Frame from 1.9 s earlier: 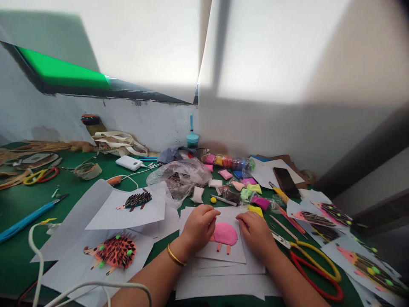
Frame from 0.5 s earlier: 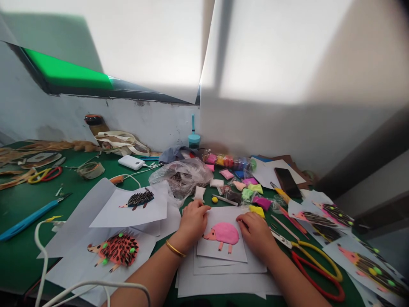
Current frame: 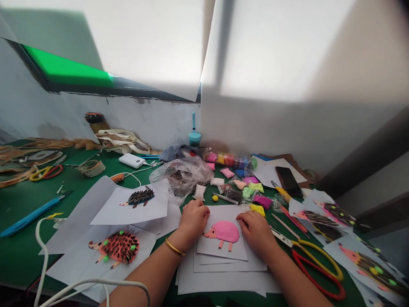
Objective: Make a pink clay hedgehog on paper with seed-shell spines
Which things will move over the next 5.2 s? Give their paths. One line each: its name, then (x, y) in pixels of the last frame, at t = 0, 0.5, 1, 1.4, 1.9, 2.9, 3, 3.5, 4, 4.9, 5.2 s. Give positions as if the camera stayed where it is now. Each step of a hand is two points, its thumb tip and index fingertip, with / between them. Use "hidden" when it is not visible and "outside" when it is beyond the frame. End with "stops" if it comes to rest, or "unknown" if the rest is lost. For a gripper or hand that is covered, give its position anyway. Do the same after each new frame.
left hand: (207, 214)/(210, 214) (207, 213)/(209, 214) (208, 214)/(209, 216) (208, 214)/(209, 216) (208, 214)/(209, 215) (208, 211)/(209, 215) (209, 211)/(210, 210) (205, 208)/(205, 199) (205, 206)/(207, 205) (207, 211)/(210, 202) (207, 211)/(211, 203)

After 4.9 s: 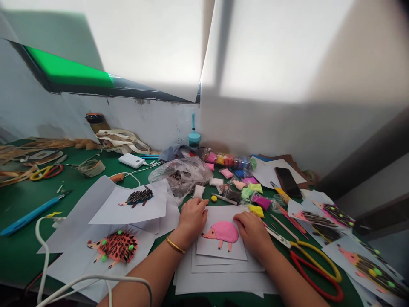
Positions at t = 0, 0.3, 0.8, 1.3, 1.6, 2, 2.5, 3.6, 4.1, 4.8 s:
left hand: (205, 211)/(209, 202) (206, 212)/(209, 203) (216, 218)/(211, 225) (211, 208)/(211, 197) (210, 198)/(208, 185) (219, 246)/(220, 217) (216, 272)/(217, 222) (214, 271)/(217, 221) unknown

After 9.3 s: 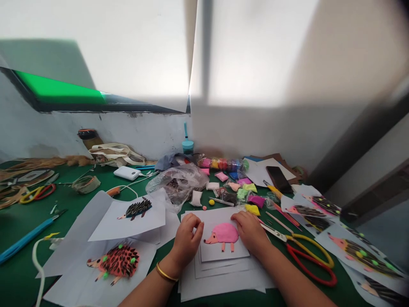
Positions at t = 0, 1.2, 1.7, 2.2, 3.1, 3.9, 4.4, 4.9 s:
small white paper with pink clay hedgehog: (224, 235) (224, 235) (224, 235) (224, 235) (224, 235) (224, 228) (221, 225) (220, 233)
left hand: (202, 222)/(200, 230) (209, 226)/(208, 234) unknown
right hand: (240, 223)/(232, 221) (239, 223)/(230, 221) (239, 223)/(230, 221) (239, 223)/(230, 221) (240, 223)/(230, 221) (239, 211)/(233, 208) (228, 213)/(226, 216) (222, 219)/(220, 223)

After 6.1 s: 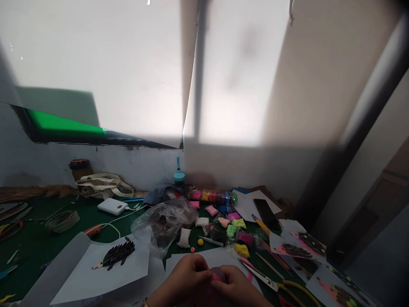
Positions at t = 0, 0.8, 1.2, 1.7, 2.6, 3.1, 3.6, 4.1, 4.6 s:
small white paper with pink clay hedgehog: (215, 281) (209, 288) (208, 296) (206, 297) (207, 296) (206, 296) (205, 293) (208, 296) (210, 295)
left hand: (210, 276)/(209, 278) (214, 272)/(210, 269) (217, 270)/(211, 270) (212, 266)/(211, 271) (217, 266)/(214, 269) (217, 263)/(212, 270) (215, 266)/(211, 270) (215, 271)/(212, 275) (213, 268)/(212, 274)
right hand: (212, 282)/(216, 287) (214, 268)/(212, 270) (216, 266)/(213, 274) (215, 277)/(214, 281) (219, 265)/(220, 282) (215, 274)/(220, 285) (214, 280)/(214, 277) (216, 273)/(214, 279) (216, 270)/(215, 279)

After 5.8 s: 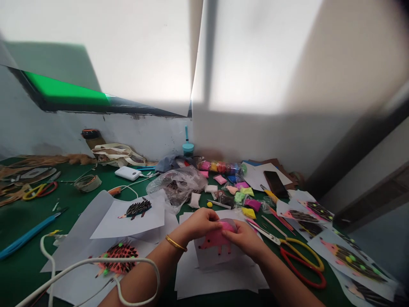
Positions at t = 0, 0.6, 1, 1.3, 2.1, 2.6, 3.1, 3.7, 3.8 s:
left hand: (223, 226)/(219, 228) (224, 221)/(222, 225) (224, 217)/(221, 222) (225, 218)/(218, 224) (225, 226)/(216, 227) (222, 223)/(219, 224) (219, 224)/(219, 226) (221, 225)/(221, 228) (222, 226)/(221, 227)
right hand: (222, 231)/(221, 232) (224, 232)/(224, 235) (227, 224)/(226, 234) (225, 228)/(225, 237) (224, 228)/(220, 229) (226, 222)/(223, 232) (224, 229)/(220, 232) stops

